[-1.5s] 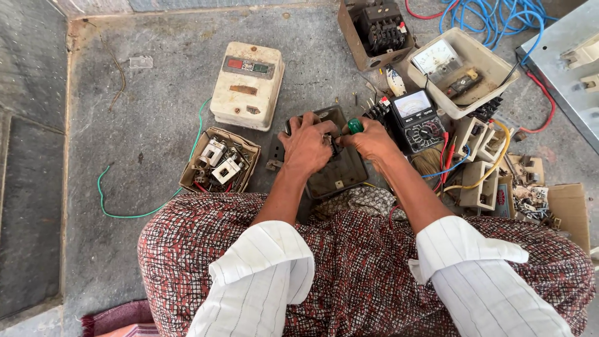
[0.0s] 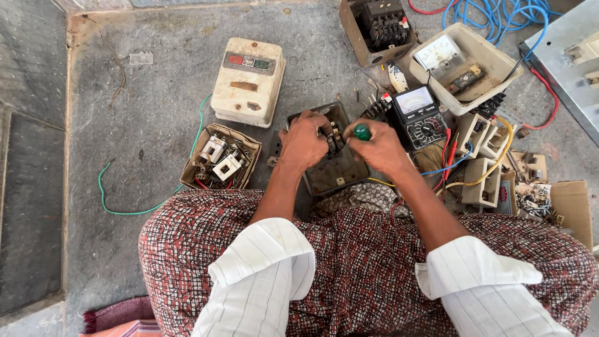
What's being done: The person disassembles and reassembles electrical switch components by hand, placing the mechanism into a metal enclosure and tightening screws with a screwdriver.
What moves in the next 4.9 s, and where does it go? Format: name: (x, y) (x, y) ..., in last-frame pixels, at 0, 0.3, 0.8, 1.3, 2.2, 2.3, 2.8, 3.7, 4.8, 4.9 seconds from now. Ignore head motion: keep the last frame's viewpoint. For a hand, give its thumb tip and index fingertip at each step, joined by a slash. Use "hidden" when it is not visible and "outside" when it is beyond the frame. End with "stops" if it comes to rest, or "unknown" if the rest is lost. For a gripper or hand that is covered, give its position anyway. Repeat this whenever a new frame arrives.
green-handled screwdriver with yellow shaft: (361, 135) (353, 135) (376, 158) (348, 130) (363, 138) (380, 150) (347, 134) (339, 140) (372, 153) (372, 155)
left hand: (315, 146)/(329, 130) (318, 145)/(328, 128) (317, 148)/(329, 130) (321, 144)/(329, 131) (313, 144)/(325, 131) (310, 144)/(322, 132) (311, 144)/(320, 133) (314, 142)/(322, 134) (335, 123)/(339, 113) (343, 128)/(347, 119)
right hand: (349, 142)/(346, 138) (339, 139)/(347, 139) (352, 132)/(353, 134) (334, 142)/(348, 141) (344, 135)/(346, 133) (363, 128)/(365, 127) (330, 144)/(346, 144) (325, 143)/(340, 134) (360, 113)/(352, 119) (364, 112)/(353, 119)

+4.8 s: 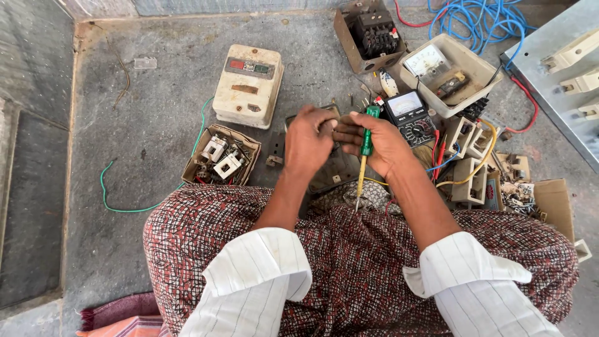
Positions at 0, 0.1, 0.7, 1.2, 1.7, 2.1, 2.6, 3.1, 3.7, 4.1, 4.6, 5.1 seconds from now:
green-handled screwdriver with yellow shaft: (365, 153) (365, 154) (371, 156) (375, 128) (384, 133) (389, 139) (382, 139) (375, 145) (406, 114) (397, 106) (381, 135) (362, 133)
dark metal enclosure with switch mechanism: (325, 150) (325, 150) (325, 150) (325, 150) (325, 150) (325, 150) (329, 145) (327, 145) (333, 145) (334, 143) (333, 142) (324, 137)
left hand: (330, 123)/(333, 114) (338, 129)/(342, 120) (346, 153)/(352, 137) (345, 131)/(347, 129) (352, 132)/(358, 147) (357, 135)/(356, 153) (321, 148)/(321, 129) (323, 156)/(316, 116) (320, 137)/(332, 115) (328, 157)/(332, 109) (320, 150)/(324, 111) (323, 144)/(309, 110)
right hand: (354, 114)/(346, 120) (357, 113)/(347, 120) (366, 115)/(349, 118) (353, 131)/(351, 117) (359, 135)/(359, 130) (369, 139)/(368, 135) (372, 141)/(376, 136) (368, 143)/(375, 135) (409, 73)/(404, 84) (452, 77)/(422, 92) (404, 124)/(393, 132) (391, 136)/(378, 131)

